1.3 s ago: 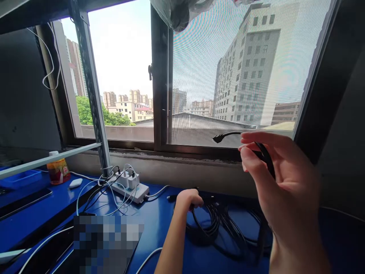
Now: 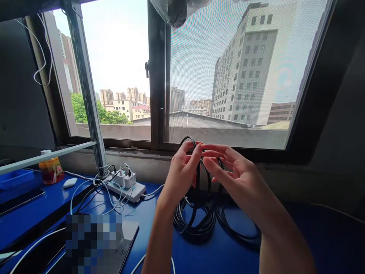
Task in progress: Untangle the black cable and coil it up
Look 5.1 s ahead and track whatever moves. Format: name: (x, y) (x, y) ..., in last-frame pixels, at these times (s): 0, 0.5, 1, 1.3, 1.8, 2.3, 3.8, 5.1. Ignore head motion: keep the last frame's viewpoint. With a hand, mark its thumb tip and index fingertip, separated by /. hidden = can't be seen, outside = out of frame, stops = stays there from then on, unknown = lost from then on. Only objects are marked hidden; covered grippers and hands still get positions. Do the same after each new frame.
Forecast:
black cable: (201, 183) (207, 200) (209, 187) (197, 179) (181, 175) (193, 171) (221, 186) (210, 167)
left hand: (206, 144)/(205, 149) (207, 141)/(212, 161) (248, 186)/(236, 154) (213, 148)/(209, 137) (191, 132)/(189, 126) (163, 129)/(167, 122) (213, 155)/(218, 151) (179, 145)/(181, 137)
right hand: (201, 157)/(197, 149) (196, 164)/(198, 149) (215, 143)/(209, 144) (212, 149)/(219, 151) (190, 157)/(174, 183) (222, 144)/(206, 143) (214, 155)/(209, 146) (250, 136)/(248, 132)

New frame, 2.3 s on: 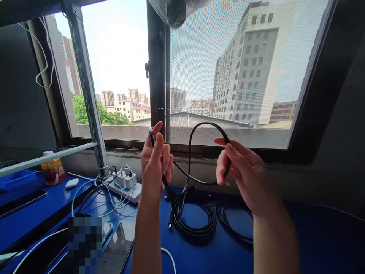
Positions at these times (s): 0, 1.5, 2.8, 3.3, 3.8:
black cable: (193, 171) (222, 187) (210, 167) (211, 171) (207, 183)
left hand: (162, 129)/(167, 123) (214, 155)/(218, 151) (179, 145)/(180, 137) (196, 144)/(210, 158) (205, 147)/(210, 161)
right hand: (222, 144)/(206, 143) (214, 155)/(209, 146) (250, 136)/(249, 131) (220, 144)/(218, 136) (203, 150)/(198, 142)

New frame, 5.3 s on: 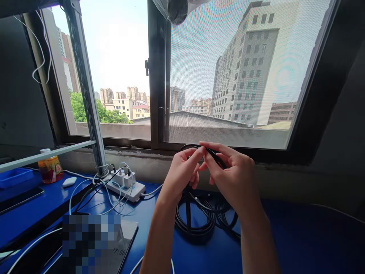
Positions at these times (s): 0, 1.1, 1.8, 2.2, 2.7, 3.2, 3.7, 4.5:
black cable: (206, 186) (206, 186) (204, 186) (204, 186) (203, 184) (203, 186) (186, 182) (197, 187)
left hand: (210, 143)/(208, 161) (210, 142)/(207, 159) (201, 145)/(199, 163) (206, 142)/(199, 163) (208, 141)/(205, 158) (205, 142)/(199, 160) (204, 150)/(194, 153) (213, 173)/(212, 165)
right hand: (204, 151)/(195, 146) (203, 151)/(195, 145) (200, 152)/(193, 146) (200, 152)/(193, 145) (205, 147)/(195, 139) (205, 144)/(197, 140) (198, 148)/(192, 158) (206, 141)/(204, 163)

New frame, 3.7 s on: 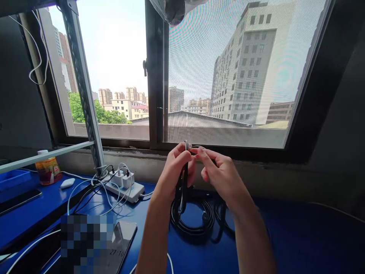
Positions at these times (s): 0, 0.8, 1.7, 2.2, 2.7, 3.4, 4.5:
black cable: (184, 183) (195, 187) (196, 178) (196, 174) (195, 165) (191, 160) (200, 173)
left hand: (201, 151)/(192, 153) (210, 173)/(210, 166) (205, 172)/(208, 163) (196, 170)/(199, 163) (181, 154)/(184, 155) (161, 153)/(162, 148) (172, 151)/(183, 159)
right hand: (195, 148)/(190, 158) (203, 142)/(201, 163) (207, 143)/(208, 163) (209, 145)/(212, 162) (222, 143)/(224, 159) (227, 140)/(228, 160) (215, 147)/(212, 158)

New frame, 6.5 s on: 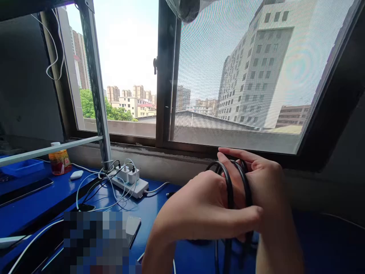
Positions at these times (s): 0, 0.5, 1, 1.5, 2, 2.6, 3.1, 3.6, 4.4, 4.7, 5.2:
black cable: (231, 194) (195, 174) (210, 182) (223, 186) (222, 209) (205, 220) (197, 211) (210, 196) (228, 198) (239, 201) (262, 193)
left hand: (260, 217)/(242, 231) (144, 132)/(149, 142) (156, 139)/(162, 151) (145, 136)/(136, 160) (143, 134)/(132, 165) (191, 139)/(163, 172) (192, 141)/(170, 176) (180, 134)/(158, 167) (207, 143)/(200, 183) (209, 155)/(198, 153) (261, 202)/(231, 153)
right hand: (217, 154)/(214, 153) (255, 149)/(253, 145) (288, 139)/(292, 161) (311, 149)/(344, 159) (267, 145)/(295, 136) (199, 168)/(190, 150) (181, 179)/(170, 171) (205, 154)/(199, 141) (197, 176)/(192, 158) (234, 157)/(229, 146) (291, 140)/(291, 134)

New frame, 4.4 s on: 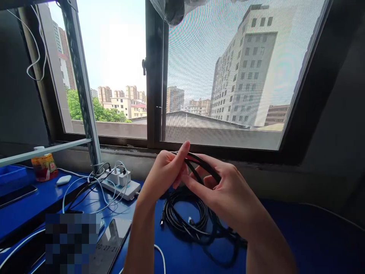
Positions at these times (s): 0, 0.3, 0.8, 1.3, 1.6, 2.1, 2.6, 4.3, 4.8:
black cable: (208, 194) (219, 197) (239, 188) (283, 198) (267, 183) (215, 189) (216, 175) (208, 155) (216, 147)
left hand: (191, 143)/(183, 181) (193, 154)/(183, 153) (237, 196)/(213, 152) outside (220, 187)/(218, 178) (196, 161)/(197, 149) (195, 147)/(190, 144) unknown
right hand: (180, 175)/(177, 158) (214, 155)/(212, 145) (260, 138)/(264, 133) unknown

